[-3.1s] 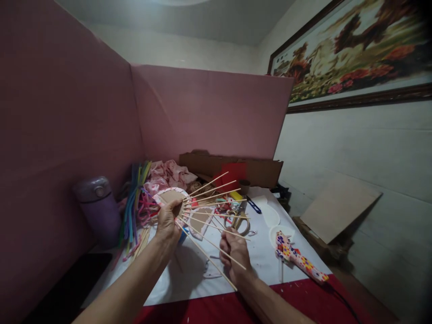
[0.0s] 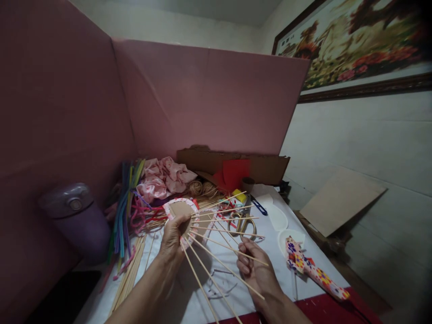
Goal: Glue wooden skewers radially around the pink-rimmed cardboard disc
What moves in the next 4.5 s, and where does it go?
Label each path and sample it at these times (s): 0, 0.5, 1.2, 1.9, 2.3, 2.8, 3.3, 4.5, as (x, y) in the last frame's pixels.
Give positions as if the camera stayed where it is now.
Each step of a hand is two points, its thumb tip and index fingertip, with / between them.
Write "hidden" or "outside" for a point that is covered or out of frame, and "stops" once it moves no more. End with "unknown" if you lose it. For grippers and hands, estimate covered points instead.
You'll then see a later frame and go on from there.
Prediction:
pink-rimmed cardboard disc with skewers: (180, 214) (181, 213) (183, 213) (188, 214) (190, 213) (191, 213) (192, 213) (195, 215)
left hand: (191, 217)/(188, 213) (191, 217)/(189, 214) (193, 218)/(192, 214) (197, 219)/(196, 212) (198, 220)/(196, 212) (199, 221)/(198, 213) (201, 221)/(201, 216) (204, 222)/(202, 215)

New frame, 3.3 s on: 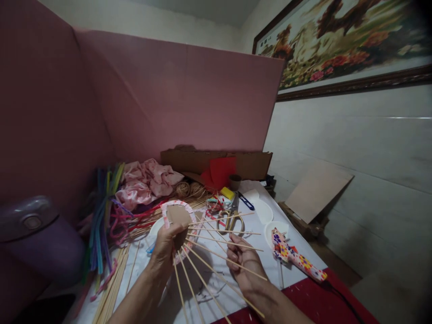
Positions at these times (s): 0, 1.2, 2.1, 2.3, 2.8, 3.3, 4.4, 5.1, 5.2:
pink-rimmed cardboard disc with skewers: (178, 218) (181, 219) (179, 217) (179, 216) (179, 217) (198, 230) (209, 241) stops
floral hot glue gun: (294, 255) (294, 255) (292, 250) (291, 250) (293, 250) (309, 231) (246, 251) stops
left hand: (188, 225)/(187, 220) (190, 226)/(189, 219) (186, 225)/(186, 215) (186, 224)/(184, 215) (188, 225)/(188, 216) (205, 239)/(205, 226) (217, 254)/(219, 238) stops
right hand: (233, 236)/(236, 241) (232, 236)/(235, 242) (292, 259)/(288, 241) (292, 263)/(289, 246) (296, 261)/(293, 248) (307, 241)/(305, 249) (244, 269)/(265, 272) stops

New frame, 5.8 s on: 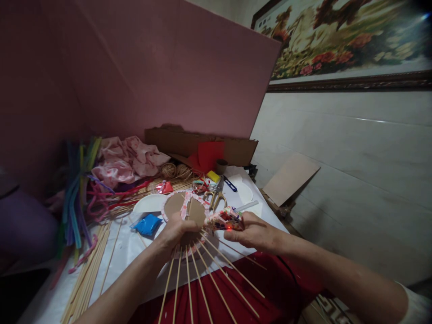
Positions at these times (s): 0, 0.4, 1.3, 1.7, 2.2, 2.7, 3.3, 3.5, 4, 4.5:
floral hot glue gun: (227, 221) (227, 221) (230, 216) (231, 222) (231, 222) (231, 221) (232, 220) (232, 220) (245, 207) (253, 216)
right hand: (225, 235)/(243, 237) (224, 236)/(242, 237) (226, 227)/(244, 233) (229, 237)/(247, 236) (229, 239)/(245, 239) (229, 237)/(239, 240) (230, 234)/(239, 239) (230, 233)/(242, 237) (238, 214)/(236, 219) unknown

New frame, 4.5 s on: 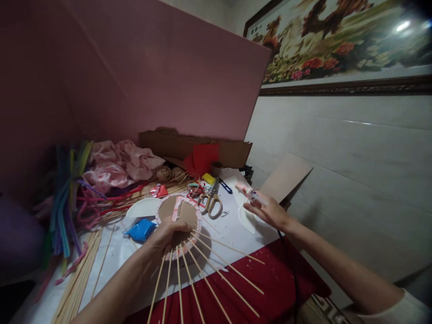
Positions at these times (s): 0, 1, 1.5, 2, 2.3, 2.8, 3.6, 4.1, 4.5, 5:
pink-rimmed cardboard disc with skewers: (186, 217) (171, 207) (169, 202) (175, 202) (178, 206) (181, 208) stops
floral hot glue gun: (245, 215) (261, 225) stops
wooden skewer: (210, 225) (225, 225) (219, 219) (230, 205) (224, 212) (219, 216) (221, 218) (218, 215) stops
left hand: (192, 227)/(195, 212) (177, 208)/(182, 208) (166, 194)/(178, 198) (169, 197)/(184, 199) (174, 199)/(185, 200) (176, 201)/(184, 199) (177, 202)/(184, 199) (177, 201)/(187, 200) (179, 201)/(187, 198) (179, 201)/(185, 197)

